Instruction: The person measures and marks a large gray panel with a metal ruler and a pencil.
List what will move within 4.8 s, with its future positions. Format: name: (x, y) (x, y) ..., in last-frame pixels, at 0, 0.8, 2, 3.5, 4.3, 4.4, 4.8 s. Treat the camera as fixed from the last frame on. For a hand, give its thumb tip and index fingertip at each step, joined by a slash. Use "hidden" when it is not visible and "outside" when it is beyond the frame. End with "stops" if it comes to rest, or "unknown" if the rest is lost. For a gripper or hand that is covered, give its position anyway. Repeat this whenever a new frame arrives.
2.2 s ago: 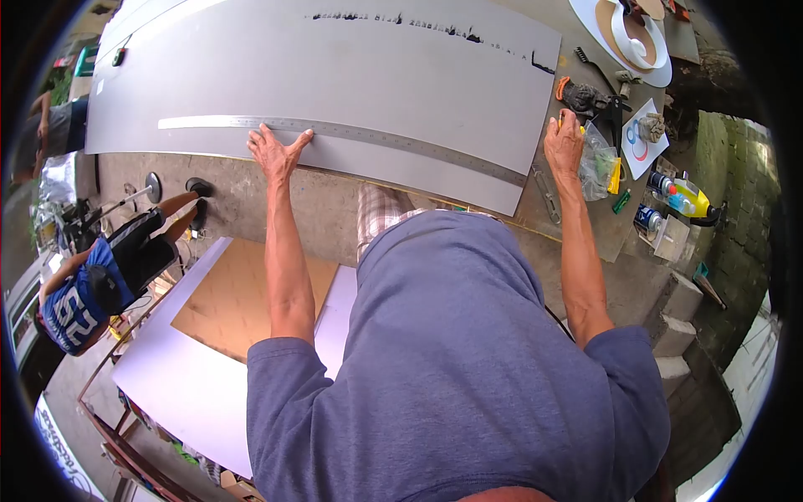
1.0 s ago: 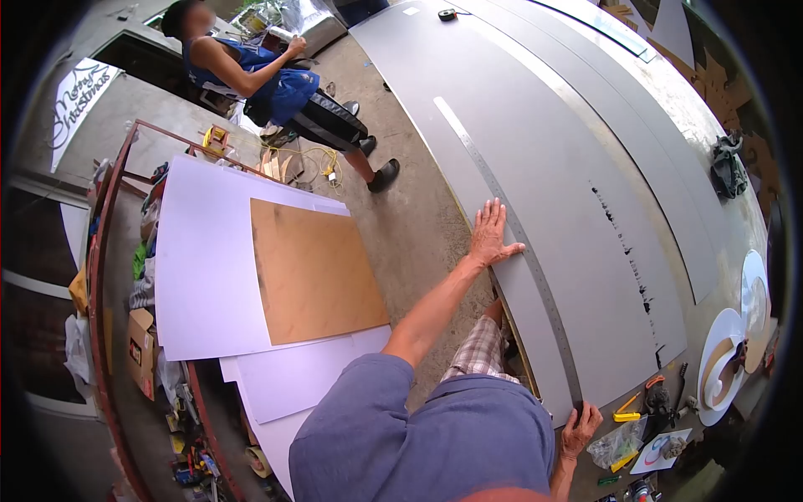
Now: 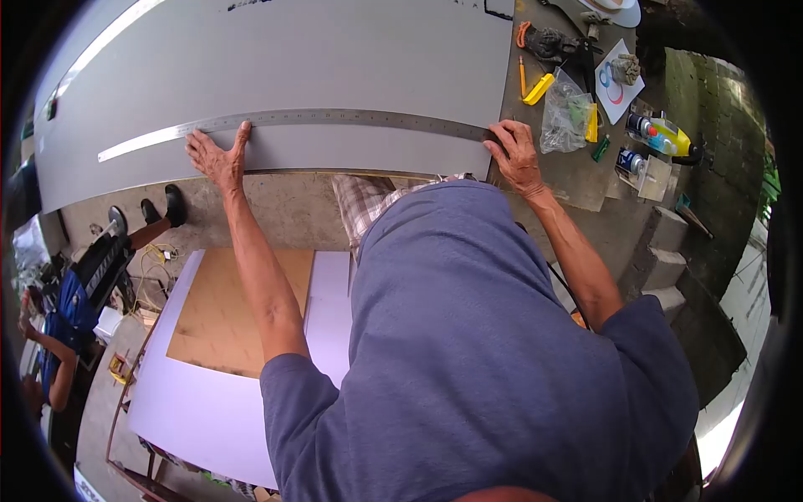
long metal ruler: (286, 117) (299, 97) (294, 95) (195, 115) (170, 124) stops
left hand: (250, 125)/(193, 130) (254, 111)/(197, 118) (260, 109)/(199, 116) (144, 139)/(128, 151) (110, 153)/(98, 155) (110, 153)/(98, 155) (111, 146)/(107, 154)
right hand: (489, 143)/(494, 127) (495, 123)/(506, 110) (497, 120)/(505, 105) (483, 112)/(498, 111) (494, 114)/(506, 113) stops

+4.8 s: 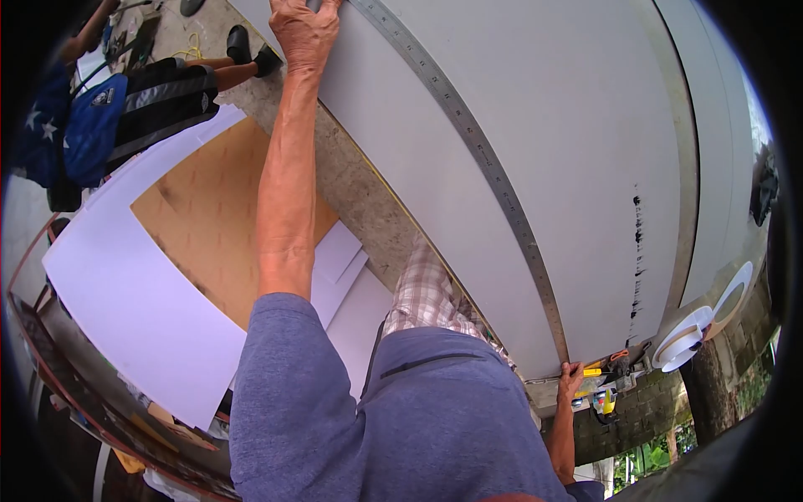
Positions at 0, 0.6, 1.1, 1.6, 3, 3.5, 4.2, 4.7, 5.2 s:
long metal ruler: (438, 84) (436, 79) (437, 81) (439, 83) (538, 269) (549, 305) (532, 246) (538, 265) (541, 275)
metal utility knife: (536, 385) (536, 385) (536, 385) (536, 385) (536, 385) (536, 385) (545, 383) (571, 386) (577, 361)
left hand: outside outside outside outside (538, 282)/(520, 220) (529, 270)/(509, 206) (528, 264)/(507, 193) (536, 277)/(518, 223) (539, 285)/(524, 234)
right hand: (564, 362)/(569, 369) (565, 362)/(569, 369) (565, 362)/(569, 370) (565, 362)/(570, 368) (565, 357)/(570, 360) (567, 361)/(570, 363) (542, 379)/(546, 383) (559, 385)/(564, 381) (568, 357)/(572, 358)

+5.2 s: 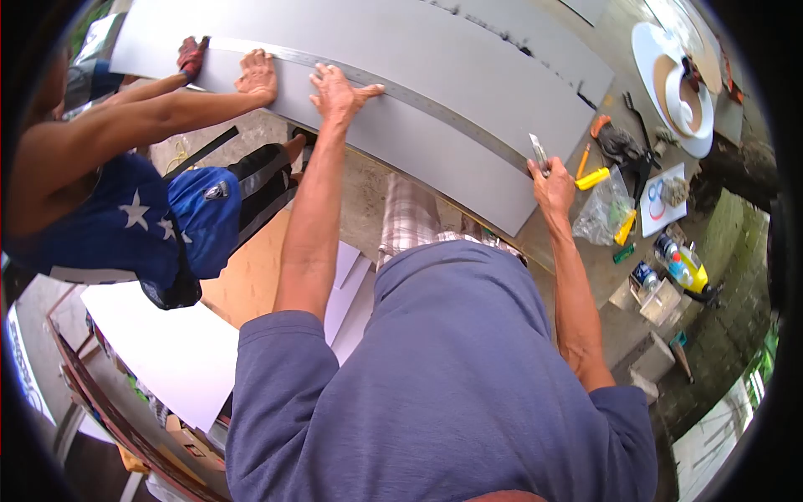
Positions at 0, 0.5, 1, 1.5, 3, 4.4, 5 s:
long metal ruler: (383, 85) (340, 68) (322, 63) (312, 61) (399, 93) (389, 93) (351, 72)
metal utility knife: (540, 154) (491, 104) (251, 29) outside (567, 192) (567, 190) (563, 196)
left hand: (382, 89)/(328, 66) (392, 96)/(324, 69) (397, 99)/(337, 72) (400, 97)/(337, 70) unknown
right hand: (527, 159)/(543, 166) (490, 121)/(498, 121) (251, 34)/(262, 29) (276, 7)/(287, 3) (550, 187)/(556, 192) stops

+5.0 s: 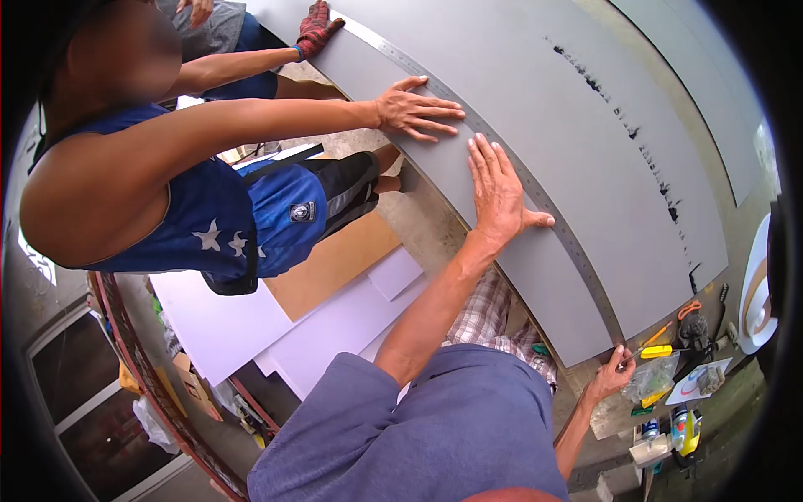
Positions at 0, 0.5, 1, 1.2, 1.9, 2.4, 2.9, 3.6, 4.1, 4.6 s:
long metal ruler: (498, 142) (505, 134) (514, 131) (518, 125) stops
metal utility knife: (624, 363) (624, 362) (561, 131) (412, 37) (361, 22) (363, 21) (361, 19) (373, 27) (385, 37) (409, 59)
right hand: (624, 346)/(622, 351) (625, 348)/(624, 355) (555, 146)/(558, 134) (414, 47)/(427, 45) (359, 25)/(370, 20) (374, 27)/(365, 22) (373, 29)/(364, 22) (382, 37)/(373, 27) (395, 46)/(386, 32) (421, 67)/(412, 48)

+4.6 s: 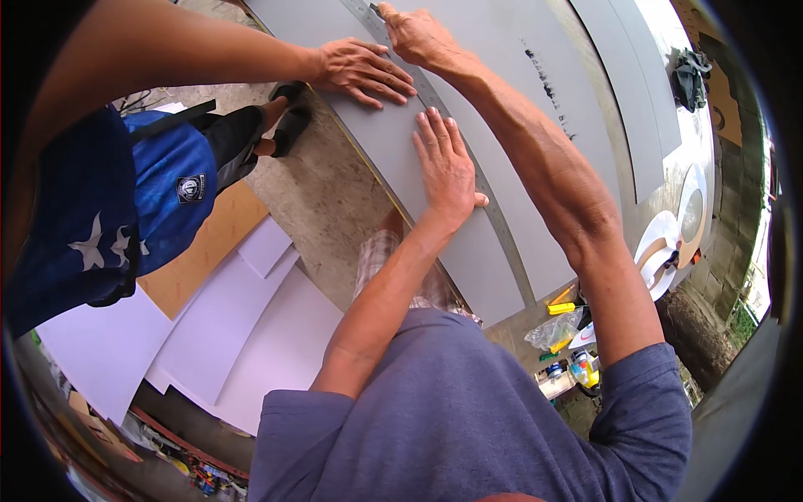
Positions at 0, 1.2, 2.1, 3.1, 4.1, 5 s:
metal utility knife: (379, 13) (444, 98) (475, 151) (502, 206) (503, 205) (510, 230)
left hand: (481, 197)/(447, 120) (485, 195)/(450, 118) (463, 177)/(441, 117) (479, 196)/(449, 125) (509, 263)/(502, 195) (499, 245)/(482, 193)
right hand: (391, 26)/(385, 3) (453, 121)/(451, 87) (481, 174)/(480, 152) (510, 229)/(508, 202) (511, 227)/(511, 196) (505, 256)/(515, 226)

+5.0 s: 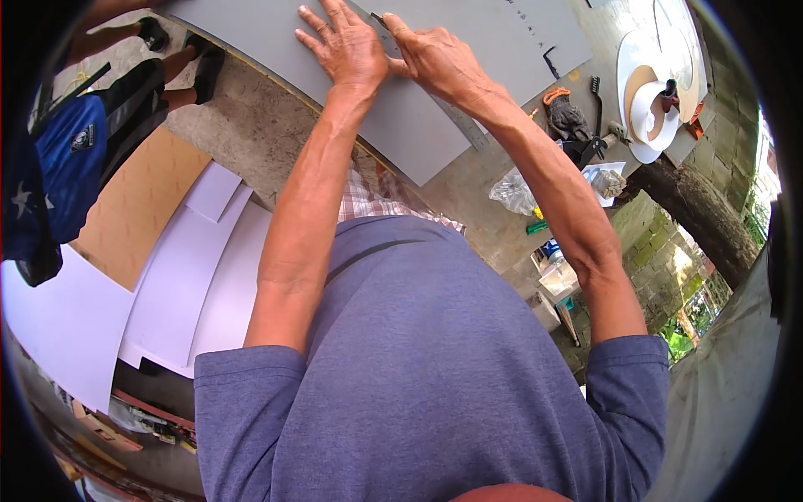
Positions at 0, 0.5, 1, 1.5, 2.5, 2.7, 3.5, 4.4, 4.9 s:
metal utility knife: (381, 23) (405, 42) (416, 54) (445, 84) (489, 142) (492, 145) (478, 90) outside hidden
right hand: (387, 56)/(388, 17) (427, 73)/(413, 39) (441, 86)/(424, 52) (467, 119)/(451, 82) (505, 172)/(496, 138) (507, 175)/(498, 143) (464, 104)/(472, 103) outside unknown

